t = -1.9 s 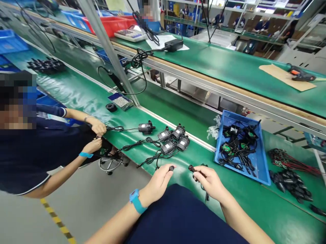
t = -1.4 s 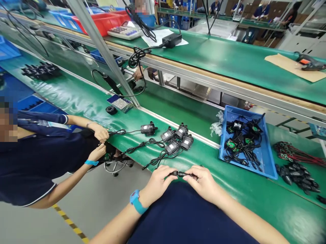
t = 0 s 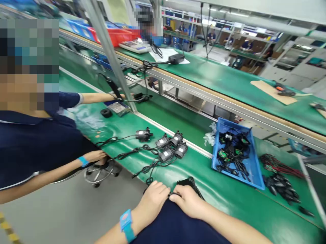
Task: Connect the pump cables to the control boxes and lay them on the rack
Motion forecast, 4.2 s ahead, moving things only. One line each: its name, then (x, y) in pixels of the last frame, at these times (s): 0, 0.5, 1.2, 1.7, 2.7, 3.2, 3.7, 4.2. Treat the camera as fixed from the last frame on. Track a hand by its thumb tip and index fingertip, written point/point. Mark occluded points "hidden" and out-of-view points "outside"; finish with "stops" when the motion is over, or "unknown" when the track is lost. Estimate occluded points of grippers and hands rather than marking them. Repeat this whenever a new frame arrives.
black control box with green circuit board: (183, 186) hidden hidden hidden (108, 207) outside outside (93, 239)
black pump with cable: (167, 155) (167, 155) (167, 155) (167, 155) (166, 153) (169, 150) (172, 148) (174, 145)
left hand: (170, 190)/(168, 196) (171, 189)/(165, 195) (169, 189)/(164, 197) (168, 186)/(162, 192) (96, 209)/(100, 208) outside outside/(57, 243) (93, 227)/(96, 221)
right hand: (171, 194)/(176, 199) (170, 189)/(176, 194) (167, 196)/(175, 202) (167, 187)/(175, 197) (159, 156)/(169, 145) unknown

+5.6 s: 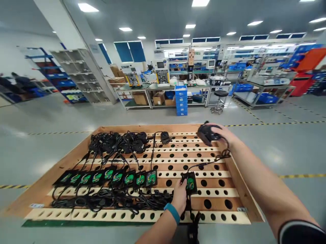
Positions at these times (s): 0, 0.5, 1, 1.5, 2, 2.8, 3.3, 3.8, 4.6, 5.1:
black control box with green circuit board: (190, 183) (185, 197) (186, 197) (185, 194) (185, 195) (179, 199) (186, 189) (186, 192) (186, 196) (187, 189)
black pump with cable: (209, 134) (164, 147) (163, 146) (163, 143) (164, 144) (163, 147) (163, 147) (162, 144) hidden hidden
left hand: (188, 177)/(187, 178) (185, 198)/(177, 186) (179, 192)/(181, 184) (168, 163)/(167, 153) (165, 145)/(161, 142) (165, 138)/(168, 133) (163, 139)/(168, 134) (166, 137)/(165, 135) (179, 155)/(177, 154) unknown
right hand: (212, 130)/(206, 126) (159, 151)/(158, 149) (157, 145)/(154, 144) (189, 212)/(195, 204) (181, 202)/(191, 198) (178, 206)/(185, 193) (182, 185)/(186, 181) (157, 147)/(164, 142) (185, 217)/(198, 206) (179, 201)/(186, 198)

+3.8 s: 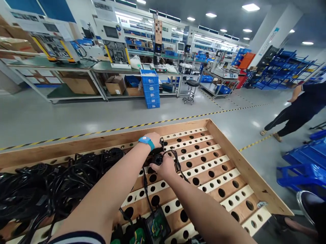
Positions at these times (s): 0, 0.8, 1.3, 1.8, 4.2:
black control box with green circuit board: (211, 216) (210, 219) (208, 209) (218, 227) hidden
black pump with cable: (159, 159) hidden hidden (168, 168) hidden
black pump with cable: (160, 144) hidden hidden (166, 154) hidden
left hand: (159, 147)/(157, 142) (194, 171)/(186, 170) unknown
right hand: (151, 165)/(159, 155) outside/(227, 225) (206, 233)/(210, 221) outside/(219, 217) outside

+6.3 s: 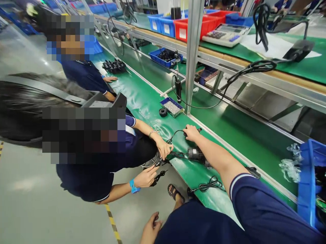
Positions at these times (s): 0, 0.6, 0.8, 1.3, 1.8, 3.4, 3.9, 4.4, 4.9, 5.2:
black pump with cable: (244, 163) (244, 163) (213, 160) (209, 165) (198, 158) hidden hidden hidden hidden hidden
black pump with cable: (196, 154) (196, 154) (196, 154) (196, 154) (205, 139) hidden hidden hidden hidden hidden
right hand: (187, 138)/(184, 132) (194, 167)/(194, 165) (204, 171)/(204, 160) (212, 171)/(209, 160) (207, 145)/(205, 136) unknown

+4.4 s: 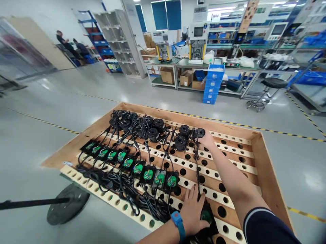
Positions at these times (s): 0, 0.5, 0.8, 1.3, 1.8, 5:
black control box with green circuit board: (206, 216) (208, 215) (209, 218) (209, 219) (209, 225) hidden
left hand: (213, 225)/(205, 192) (215, 225)/(206, 194) (212, 220)/(205, 200) (215, 230)/(212, 198) (214, 240)/(216, 211) unknown
right hand: (195, 139)/(200, 131) (195, 138)/(200, 130) (202, 142)/(209, 136) outside outside unknown

